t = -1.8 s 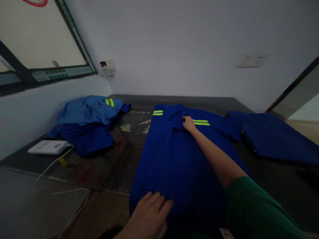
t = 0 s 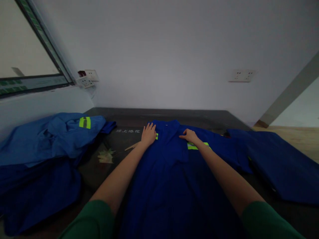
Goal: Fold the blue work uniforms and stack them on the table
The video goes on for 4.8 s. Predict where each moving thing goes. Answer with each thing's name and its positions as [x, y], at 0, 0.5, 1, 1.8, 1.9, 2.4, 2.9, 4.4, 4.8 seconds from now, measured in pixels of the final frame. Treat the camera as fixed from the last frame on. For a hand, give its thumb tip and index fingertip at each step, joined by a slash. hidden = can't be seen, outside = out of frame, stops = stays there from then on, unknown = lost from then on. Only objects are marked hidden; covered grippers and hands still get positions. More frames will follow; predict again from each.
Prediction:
dark blue work shirt with reflective stripes: [182, 176] [181, 177] [183, 177] [183, 173] [182, 173] [183, 173] [181, 175] [195, 221] [198, 238]
left hand: [156, 132]/[157, 126] [157, 133]/[156, 127] [157, 132]/[155, 126] [153, 123]/[150, 125] [153, 123]/[149, 125] [152, 124]/[153, 122] [160, 135]/[159, 127] outside unknown
right hand: [180, 137]/[183, 135] [179, 134]/[181, 127] [188, 147]/[184, 140] [169, 142]/[169, 136] [169, 142]/[169, 136] [169, 142]/[169, 136] [169, 142]/[170, 135] [158, 178]/[153, 167] [158, 173]/[154, 165]

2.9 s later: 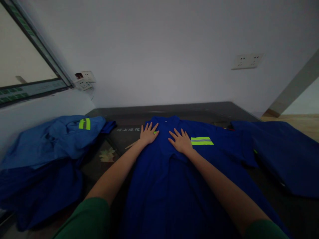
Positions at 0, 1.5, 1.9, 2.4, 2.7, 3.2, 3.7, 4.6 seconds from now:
dark blue work shirt with reflective stripes: [182, 171] [193, 219] [195, 237] [196, 228] [196, 233] [195, 231] [196, 235] [198, 231]
left hand: [159, 131]/[158, 124] outside unknown
right hand: [168, 139]/[169, 131] [156, 175]/[152, 165] [156, 171]/[153, 163] [156, 171]/[153, 162] [158, 169]/[156, 162] [165, 169]/[162, 161] [159, 174]/[160, 165] [149, 202]/[149, 178]

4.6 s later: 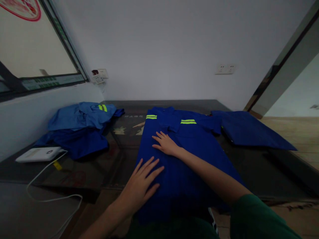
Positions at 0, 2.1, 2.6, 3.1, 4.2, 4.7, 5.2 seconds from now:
dark blue work shirt with reflective stripes: [179, 154] [175, 150] [173, 150] [167, 153] [163, 144] [163, 142] [164, 141]
left hand: [158, 187]/[165, 170] [209, 116]/[210, 113] [169, 105]/[169, 102] [160, 117]/[156, 113] [156, 116]/[154, 111] [154, 114]/[155, 112] [153, 116]/[155, 114]

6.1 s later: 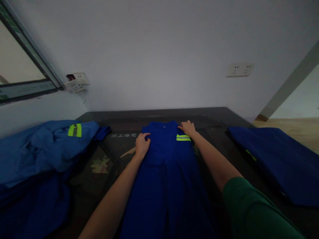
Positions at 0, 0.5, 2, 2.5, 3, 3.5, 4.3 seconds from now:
dark blue work shirt with reflective stripes: [165, 175] [166, 175] [166, 191] [168, 198] [170, 220] [171, 235] outside
left hand: [147, 138]/[150, 134] [149, 139]/[150, 137] [169, 149]/[170, 143] [170, 188]/[183, 190] outside outside outside
right hand: [178, 127]/[181, 127] [173, 134]/[178, 128] [173, 145]/[172, 138] [194, 171]/[200, 173] [199, 180]/[198, 172] [197, 197]/[193, 181] outside

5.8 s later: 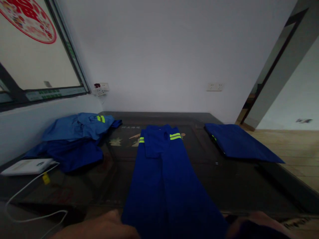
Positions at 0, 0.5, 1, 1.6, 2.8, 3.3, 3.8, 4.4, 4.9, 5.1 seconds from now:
dark blue work shirt with reflective stripes: [164, 176] [186, 186] [164, 164] [163, 161] stops

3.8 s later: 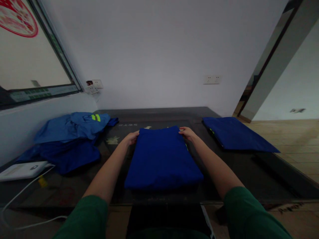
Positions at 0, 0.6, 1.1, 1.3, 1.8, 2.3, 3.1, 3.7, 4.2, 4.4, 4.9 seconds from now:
right hand: [179, 133]/[179, 129] [180, 135]/[180, 130] [170, 138]/[170, 132] [172, 138]/[172, 132] [200, 173]/[194, 161] [197, 179]/[195, 171] [162, 154]/[162, 145] [172, 140]/[172, 134] [173, 142]/[174, 135] [169, 165]/[165, 157] [168, 179]/[169, 163]

